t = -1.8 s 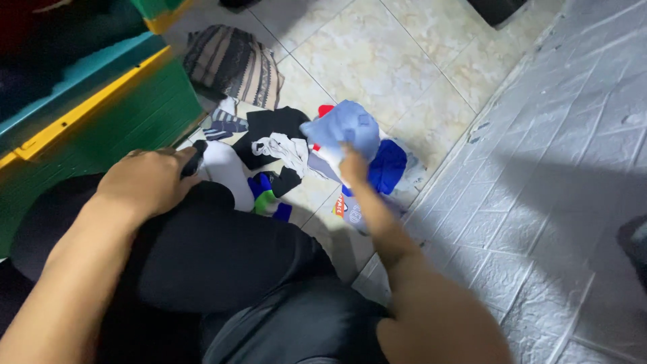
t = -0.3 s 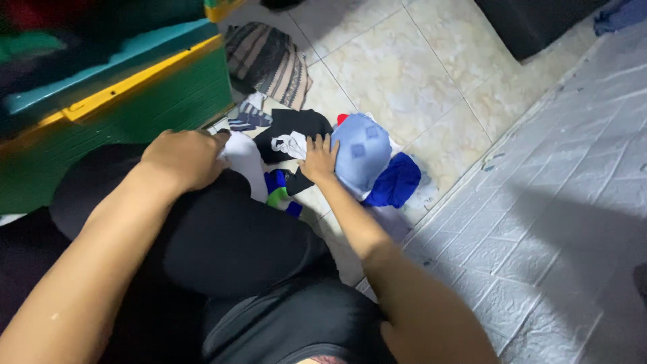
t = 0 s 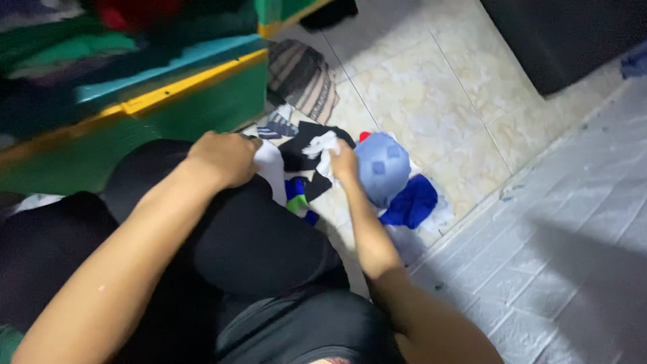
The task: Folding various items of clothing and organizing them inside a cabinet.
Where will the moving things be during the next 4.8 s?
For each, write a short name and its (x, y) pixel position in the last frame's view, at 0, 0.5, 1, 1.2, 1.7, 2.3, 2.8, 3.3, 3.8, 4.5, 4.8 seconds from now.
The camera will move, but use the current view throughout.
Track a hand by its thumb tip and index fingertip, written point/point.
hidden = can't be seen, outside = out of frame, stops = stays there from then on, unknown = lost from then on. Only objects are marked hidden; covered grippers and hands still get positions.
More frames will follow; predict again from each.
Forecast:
white tank top: (322, 151) hidden hidden hidden hidden hidden hidden outside outside hidden hidden
left hand: (255, 166)/(254, 149) (268, 182)/(269, 148) (73, 269)/(63, 243) outside (53, 302)/(2, 253) (44, 303)/(20, 253) (101, 300)/(64, 267) (127, 295)/(158, 260) (118, 311)/(163, 259) outside outside/(37, 363)
right hand: (329, 152)/(335, 143) (313, 116)/(317, 73) (214, 155)/(250, 49) (188, 192)/(176, 153) (151, 286)/(144, 275) (240, 180)/(231, 170) (242, 240)/(219, 186) (279, 187)/(255, 191) (282, 161)/(251, 165) (202, 326)/(188, 299) (189, 256)/(194, 241)

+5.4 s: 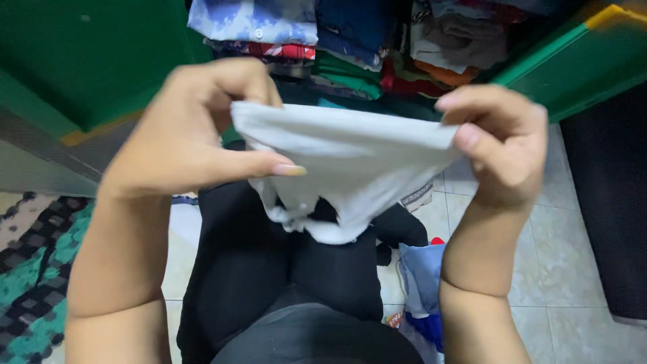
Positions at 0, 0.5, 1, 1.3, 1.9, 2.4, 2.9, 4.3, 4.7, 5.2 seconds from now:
white tank top: (339, 162) (332, 176) (353, 63) (357, 82) (355, 170) (333, 240) (345, 184) (376, 174) (376, 207) (358, 182)
left hand: (292, 172)/(252, 141) (245, 161)/(255, 154) (243, 73)/(225, 66) (246, 58)/(238, 44) (269, 201)/(315, 173) (267, 303)/(274, 295) (316, 192)/(315, 167) (369, 201)/(369, 175) (353, 182)/(342, 163) (327, 180)/(326, 131)
right hand: (460, 141)/(448, 115) (464, 173)/(451, 138) (477, 100)/(485, 99) (503, 77)/(493, 63) (457, 195)/(447, 174) (416, 303)/(403, 293) (393, 174)/(397, 155) (384, 207)/(405, 181) (409, 186)/(409, 164) (393, 180)/(396, 167)

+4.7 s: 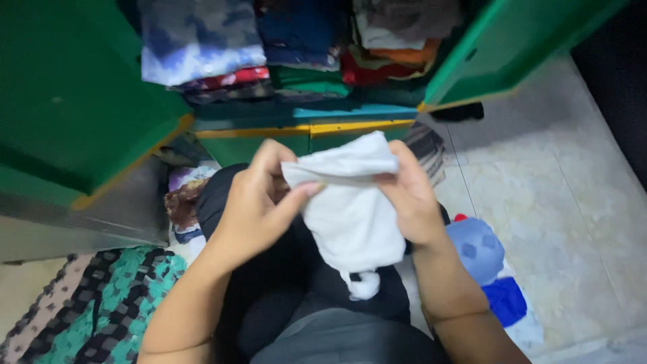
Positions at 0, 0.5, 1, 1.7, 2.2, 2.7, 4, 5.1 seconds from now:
white tank top: (349, 207) (345, 180) (430, 182) (387, 174) stops
pale blue patterned baby pants: (528, 326) (528, 326) (528, 326) (528, 326) (528, 326) (528, 326) (498, 306) outside
left hand: (312, 190)/(297, 173) (298, 189)/(285, 142) (290, 224)/(294, 172) (282, 228)/(291, 183) (251, 215)/(256, 177) (242, 216)/(240, 185) unknown
right hand: (377, 177)/(372, 156) (375, 170)/(377, 156) (445, 178)/(445, 168) (396, 198)/(417, 179) (412, 236)/(444, 221) (461, 240)/(468, 236) (484, 322)/(489, 314) (275, 185)/(264, 161)

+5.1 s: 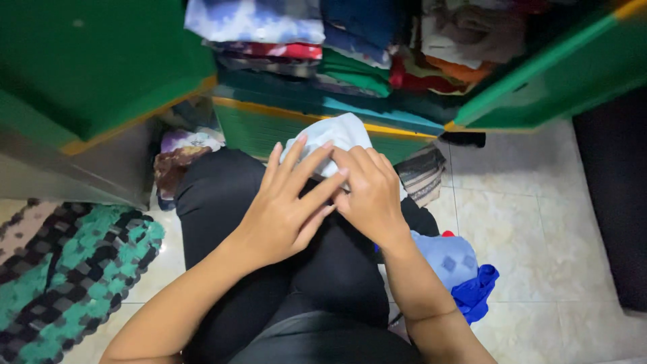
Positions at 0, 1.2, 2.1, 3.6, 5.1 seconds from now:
pale blue patterned baby pants: (332, 142) (329, 167) (264, 142) (254, 137) (255, 148)
left hand: (326, 210)/(343, 171) (273, 186)/(286, 167) (299, 169)/(301, 143) (247, 155)/(235, 124) (224, 140)/(229, 107)
right hand: (333, 178)/(331, 152) (347, 214)/(365, 160) (308, 205)/(327, 177) (277, 115)/(271, 102) (264, 149)/(264, 102)

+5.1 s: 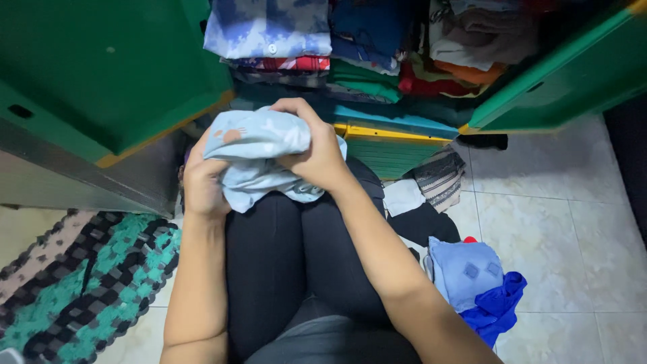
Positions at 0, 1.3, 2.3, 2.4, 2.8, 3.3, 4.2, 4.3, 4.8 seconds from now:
pale blue patterned baby pants: (265, 154) (292, 156) (342, 118) (352, 121) (335, 118) (327, 103) (320, 134) stops
left hand: (240, 149)/(243, 119) (269, 166)/(278, 139) (227, 129)/(232, 105) (242, 126)/(247, 101) (326, 120)/(333, 72) (283, 101)/(304, 65) (309, 140)/(322, 101) (293, 131)/(303, 97) (304, 130)/(310, 96)
right hand: (276, 155)/(274, 112) (323, 140)/(295, 91) (579, 111)/(583, 95) (575, 122)/(595, 104) (369, 134)/(367, 119) (398, 76)/(393, 81) (345, 115)/(343, 99) (349, 116)/(346, 97) (341, 124)/(332, 103)

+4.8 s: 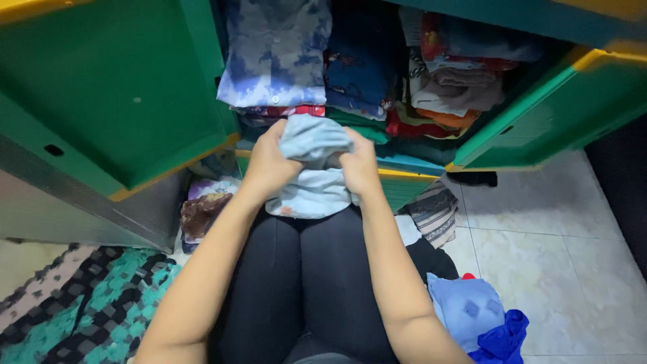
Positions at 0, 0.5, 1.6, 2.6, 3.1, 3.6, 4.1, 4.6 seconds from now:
pale blue patterned baby pants: (313, 165) (312, 158) (316, 167) (320, 176) (312, 168) (307, 157) (320, 151) (302, 125)
left hand: (302, 158)/(307, 129) (290, 155)/(303, 126) (310, 170)/(319, 133) (308, 170)/(321, 162) (300, 152)/(322, 141) (303, 147)/(313, 127) (223, 126)/(217, 89) (349, 178)/(354, 79)
right hand: (336, 153)/(327, 134) (314, 160)/(329, 103) (330, 140)/(342, 117) (343, 165)/(325, 114) (351, 147)/(347, 120) (383, 143)/(388, 133) (539, 160)/(537, 159) (350, 146)/(388, 88)

